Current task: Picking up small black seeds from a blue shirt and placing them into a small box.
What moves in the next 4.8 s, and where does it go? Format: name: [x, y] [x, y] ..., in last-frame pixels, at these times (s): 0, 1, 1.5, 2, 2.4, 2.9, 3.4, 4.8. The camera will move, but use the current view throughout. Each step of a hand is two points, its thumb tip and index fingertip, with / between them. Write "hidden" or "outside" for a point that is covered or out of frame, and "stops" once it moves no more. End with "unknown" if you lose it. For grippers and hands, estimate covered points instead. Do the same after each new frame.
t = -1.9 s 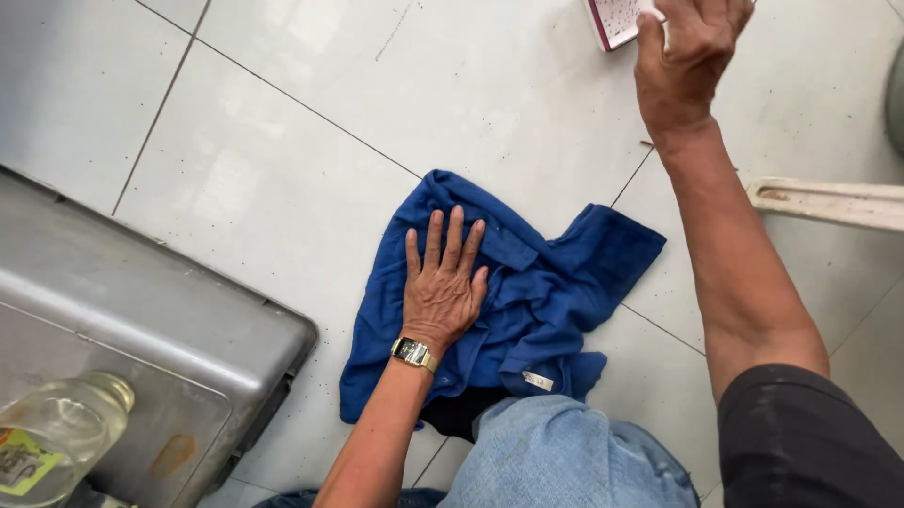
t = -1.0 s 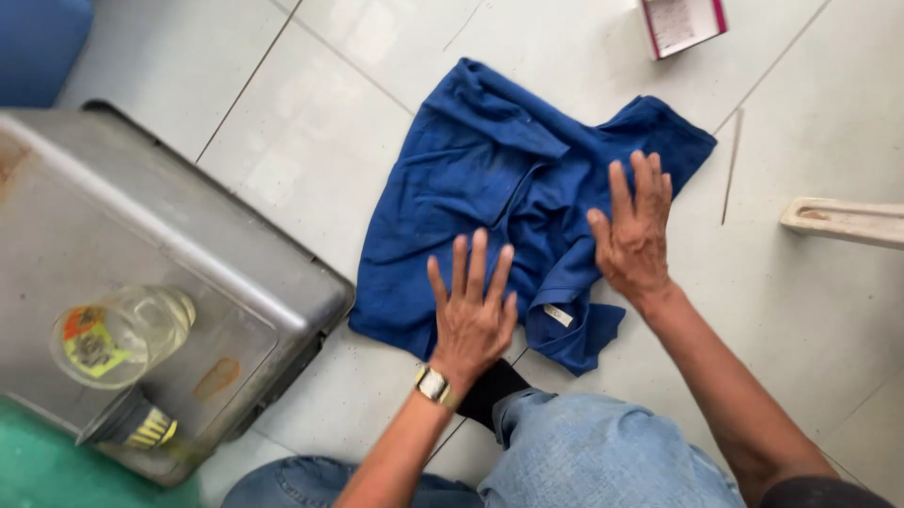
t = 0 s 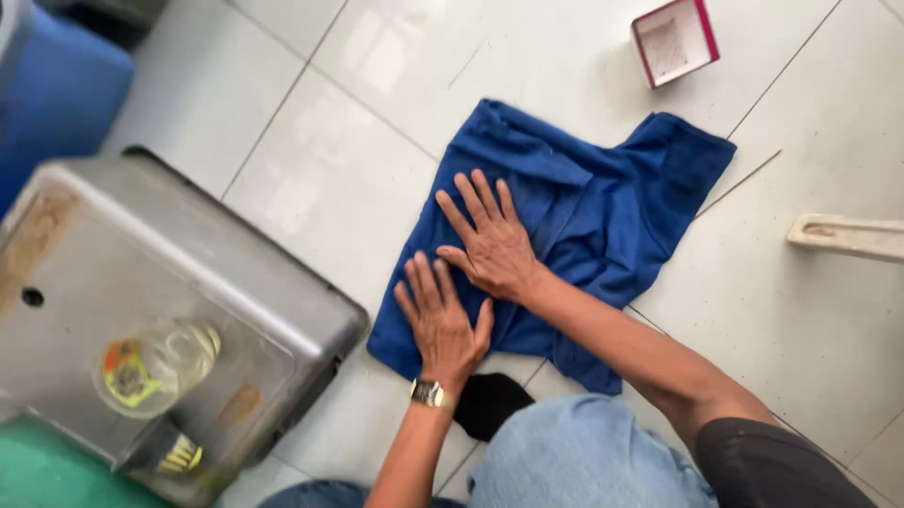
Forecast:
blue T-shirt: [544, 240] [527, 227] [541, 231] [543, 223] [548, 233] [558, 230] [557, 222] [548, 236]
left hand: [487, 290]/[436, 248] [484, 292]/[459, 247] [485, 272]/[457, 225] [486, 269]/[454, 217] [500, 246]/[459, 206] [488, 286]/[455, 242] [464, 321]/[426, 282] [425, 227]/[430, 237]
right hand: [440, 242]/[444, 181] [559, 107]/[561, 110] [463, 222]/[465, 169] [475, 199]/[484, 143] [464, 185]/[468, 132] [435, 168]/[437, 113] [440, 199]/[454, 139] [612, 218]/[618, 198]

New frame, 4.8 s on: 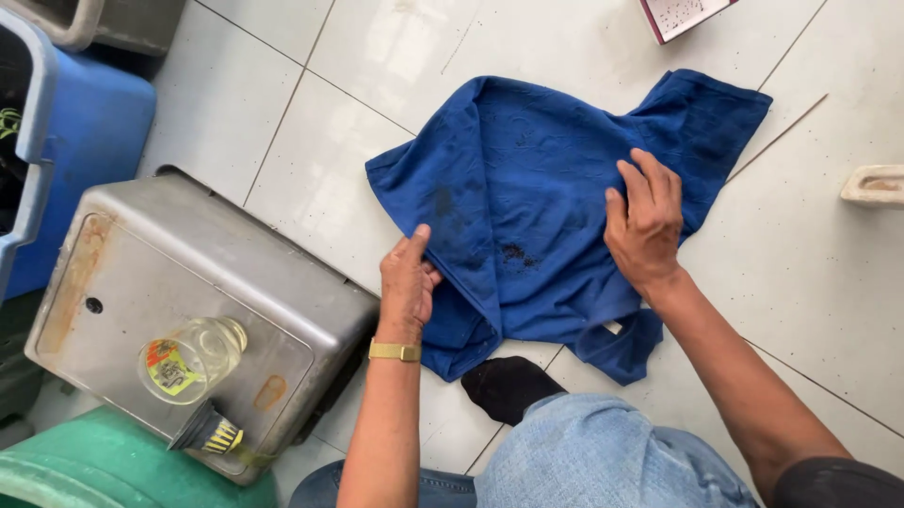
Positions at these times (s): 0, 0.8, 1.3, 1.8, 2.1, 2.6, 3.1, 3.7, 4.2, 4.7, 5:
blue T-shirt: [544, 219] [580, 213] [578, 211] [567, 207] [576, 200] [549, 201] [561, 239] [550, 199] [546, 191] [541, 204] [540, 208]
left hand: [420, 225]/[429, 233] [399, 191]/[404, 185] [383, 148]/[380, 137] [468, 233]/[457, 197] [480, 259]/[465, 195] [468, 257]/[458, 232] [381, 269]/[367, 235] [416, 203]/[404, 182] [581, 353]/[583, 320] [555, 341]/[573, 324] [575, 370]/[580, 335]
right hand: [611, 191]/[616, 168] [667, 220]/[673, 179] [676, 225]/[687, 183] [582, 321]/[576, 300] [600, 325]/[593, 313] [620, 186]/[608, 178] [449, 112]/[444, 103] [609, 256]/[605, 240] [613, 274]/[605, 264] [608, 256]/[603, 250] [617, 261]/[612, 255]

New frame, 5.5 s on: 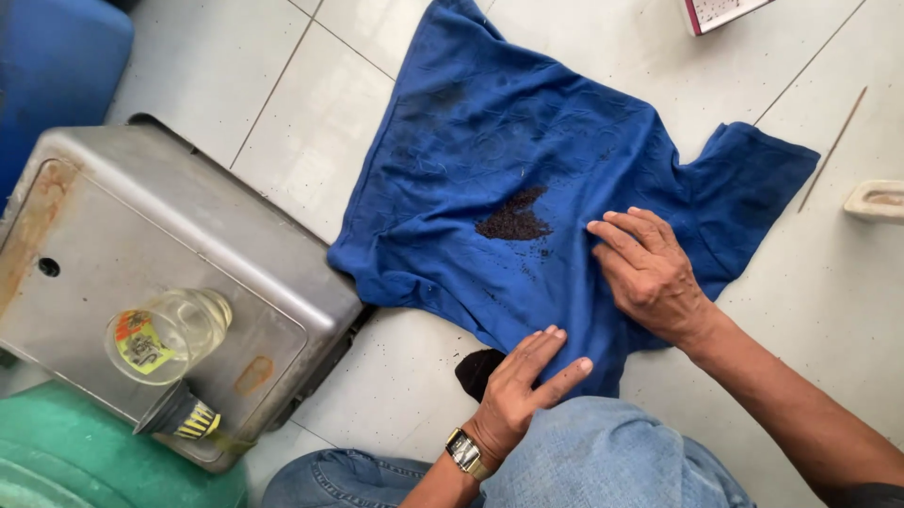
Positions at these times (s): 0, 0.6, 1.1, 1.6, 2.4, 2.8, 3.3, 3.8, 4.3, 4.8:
blue T-shirt: [551, 205] [542, 207] [519, 203] [505, 205] [504, 202] [500, 211] [504, 224] [495, 210] stops
pile of small black seeds: [514, 220] [514, 220] [494, 230] [490, 234] stops
left hand: [566, 382]/[588, 361] [542, 370]/[561, 336] [478, 269]/[448, 222] [478, 273]/[444, 222] [477, 271]/[443, 223] [477, 274]/[443, 224] [479, 278]/[443, 227] [460, 274]/[442, 240] [449, 240]/[493, 225] [455, 242]/[502, 229]
right hand: [606, 256]/[598, 246] [615, 256]/[599, 243] [509, 241]/[517, 208] [516, 223]/[510, 217] [535, 235]/[522, 219] [523, 236]/[503, 226] [510, 253]/[497, 239] [506, 260]/[498, 247] [517, 275]/[524, 217] [509, 267]/[508, 233]

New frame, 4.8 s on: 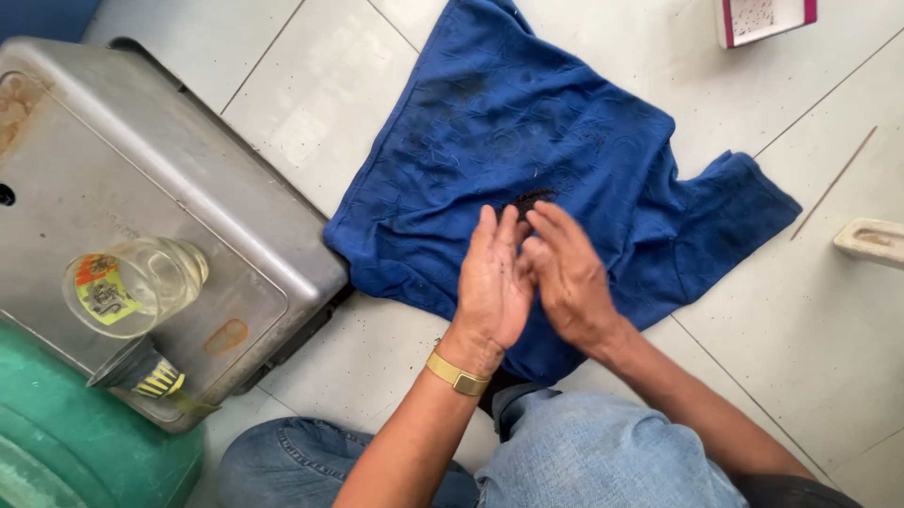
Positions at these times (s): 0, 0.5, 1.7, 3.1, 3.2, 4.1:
blue T-shirt: [544, 181] [544, 181] [544, 181] [540, 209] [537, 208] [563, 224]
left hand: [476, 215]/[519, 210] [434, 211]/[495, 213] [451, 226]/[417, 187] [496, 321]/[466, 259] [491, 322]/[464, 261] [507, 328]/[488, 295]
right hand: [533, 249]/[534, 213] [540, 275]/[525, 223] [519, 65]/[536, 18] [533, 107]/[536, 47] [539, 114]/[548, 52] [604, 320]/[593, 310]

